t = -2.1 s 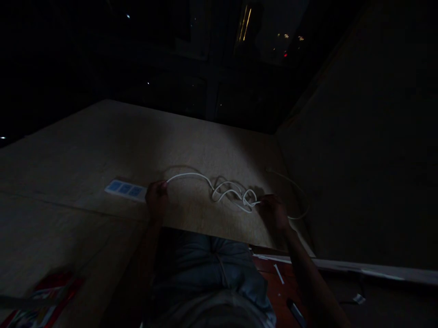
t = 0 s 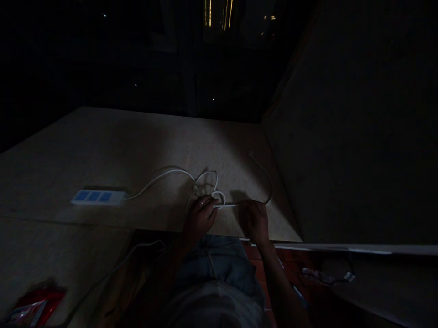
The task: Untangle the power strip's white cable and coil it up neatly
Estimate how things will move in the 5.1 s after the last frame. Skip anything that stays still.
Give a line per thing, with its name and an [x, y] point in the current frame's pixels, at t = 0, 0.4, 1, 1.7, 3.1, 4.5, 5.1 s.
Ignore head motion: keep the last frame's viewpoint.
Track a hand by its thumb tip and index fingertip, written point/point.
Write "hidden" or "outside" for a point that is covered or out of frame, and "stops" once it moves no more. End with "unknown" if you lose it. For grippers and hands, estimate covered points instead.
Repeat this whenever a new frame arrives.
white power cable with plug: [209, 191] [210, 190] [221, 188] [231, 189] [229, 199] [227, 198] [231, 193]
left hand: [216, 208]/[220, 202] [217, 209]/[223, 203] [224, 201]/[227, 199] [232, 204]/[232, 196] [223, 193]/[221, 196] [216, 191]/[215, 195] [230, 209]/[236, 206]
right hand: [245, 209]/[241, 203] [258, 213]/[252, 205] [270, 213]/[268, 206] [237, 200]/[234, 198] [244, 203]/[243, 209] [252, 210]/[255, 196] [249, 208]/[256, 201]

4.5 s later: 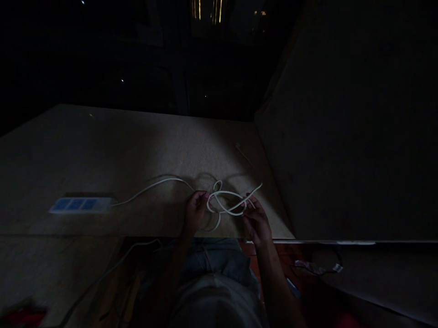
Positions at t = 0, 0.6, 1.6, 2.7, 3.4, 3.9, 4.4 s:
white power cable with plug: [220, 200] [225, 195] [229, 198] [214, 198] [211, 200] [210, 200] [207, 199]
left hand: [209, 194]/[209, 197] [224, 212]/[230, 208] [235, 201]/[237, 196] [215, 211]/[217, 205] [224, 210]/[217, 203] [217, 211]/[214, 209] [212, 210]/[213, 209]
right hand: [246, 212]/[249, 197] [243, 210]/[249, 202] [239, 207]/[241, 202] [234, 205]/[235, 197] [225, 215]/[227, 188] [223, 214]/[217, 207] [212, 214]/[205, 209]

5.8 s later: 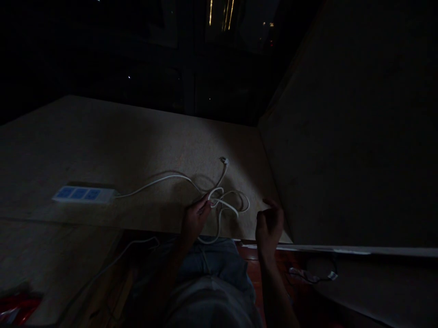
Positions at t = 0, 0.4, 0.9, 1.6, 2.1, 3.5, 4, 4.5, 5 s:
white power cable with plug: [218, 200] [214, 195] [218, 197] [215, 196] [220, 193] [210, 191] [207, 198] [211, 202] [212, 194]
left hand: [210, 203]/[212, 195] [208, 203]/[210, 196] [206, 200]/[207, 194] [197, 193]/[198, 193] [222, 201]/[224, 186] unknown
right hand: [260, 213]/[262, 201] [209, 198]/[207, 206] [287, 192]/[275, 191] [274, 188]/[272, 188] [250, 198]/[254, 194] [250, 205]/[245, 203] [261, 197]/[261, 196] [246, 209]/[243, 208] [228, 211]/[225, 207]

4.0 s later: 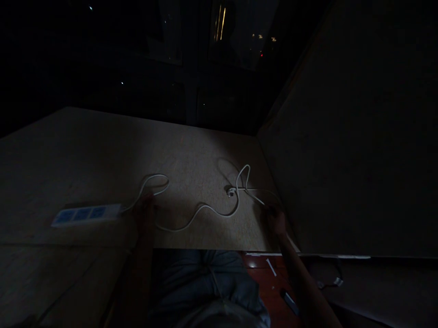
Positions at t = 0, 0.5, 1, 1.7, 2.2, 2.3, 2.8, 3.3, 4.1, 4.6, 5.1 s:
white power cable with plug: [215, 210] [219, 215] [220, 206] [220, 207] [212, 211] [208, 201] [207, 203] [219, 198] [227, 189] [225, 187] [232, 192]
left hand: [153, 199]/[152, 197] [193, 209]/[193, 200] [201, 209]/[200, 198] [203, 237]/[212, 226] [153, 218]/[158, 212] [143, 216]/[147, 211] [155, 206]/[159, 199] [228, 204]/[233, 199] [218, 176]/[218, 178] [250, 216]/[244, 199] [240, 202]/[240, 207]
right hand: [267, 207]/[266, 206] [254, 221]/[251, 220] [237, 223]/[233, 219] [260, 216]/[254, 214] [272, 223]/[265, 218] [272, 222]/[265, 216] [274, 215]/[264, 209] [238, 189]/[232, 188] [265, 186]/[259, 181] [256, 203]/[247, 204] [266, 205]/[262, 195]

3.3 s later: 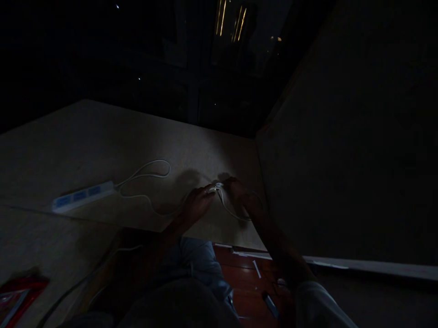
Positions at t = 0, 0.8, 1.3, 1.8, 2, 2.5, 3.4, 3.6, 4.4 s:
white power cable with plug: [205, 193] [213, 185] [206, 182] [215, 188] [217, 185] [214, 185] [205, 190] [207, 192] [218, 193]
left hand: [210, 198]/[217, 194] [208, 173]/[207, 175] [224, 210]/[222, 194] [219, 196]/[220, 202] [216, 198]/[216, 202] [223, 206]/[222, 206] [220, 219]/[216, 217] [222, 223]/[219, 220] [226, 219]/[226, 221]
right hand: [226, 187]/[221, 185] [246, 185]/[242, 181] [234, 199]/[225, 199] [244, 203]/[243, 194] [248, 219]/[243, 203] [230, 216]/[231, 206] [224, 222]/[225, 212] [225, 225]/[223, 215] [247, 213]/[245, 209]

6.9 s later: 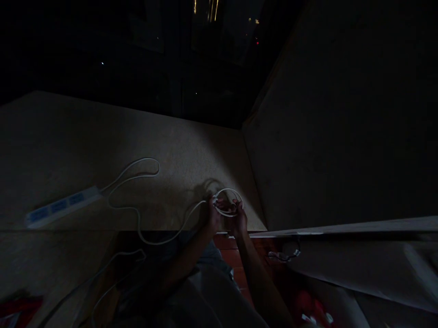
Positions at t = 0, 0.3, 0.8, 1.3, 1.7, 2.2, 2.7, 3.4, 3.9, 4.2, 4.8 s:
white power cable with plug: [216, 199] [222, 200] [227, 195] [234, 207] [231, 209] [233, 216] [222, 224] [219, 221] [212, 220] [209, 218] [201, 218]
left hand: [214, 196]/[220, 199] [217, 211]/[216, 208] [207, 202]/[208, 196] [206, 213]/[209, 218] [200, 224]/[200, 223] [206, 239]/[204, 240] [214, 236]/[216, 234] [212, 223]/[213, 222] [202, 208]/[204, 212] [189, 206]/[192, 209] [192, 201]/[195, 212]
right hand: [241, 201]/[233, 201] [251, 195]/[245, 197] [259, 190]/[252, 192] [256, 192]/[255, 196] [247, 197]/[247, 201] [253, 205]/[251, 210] [242, 210]/[240, 214] [242, 209]/[239, 221] [239, 210]/[236, 214] [237, 204]/[233, 213] [235, 204]/[228, 213]

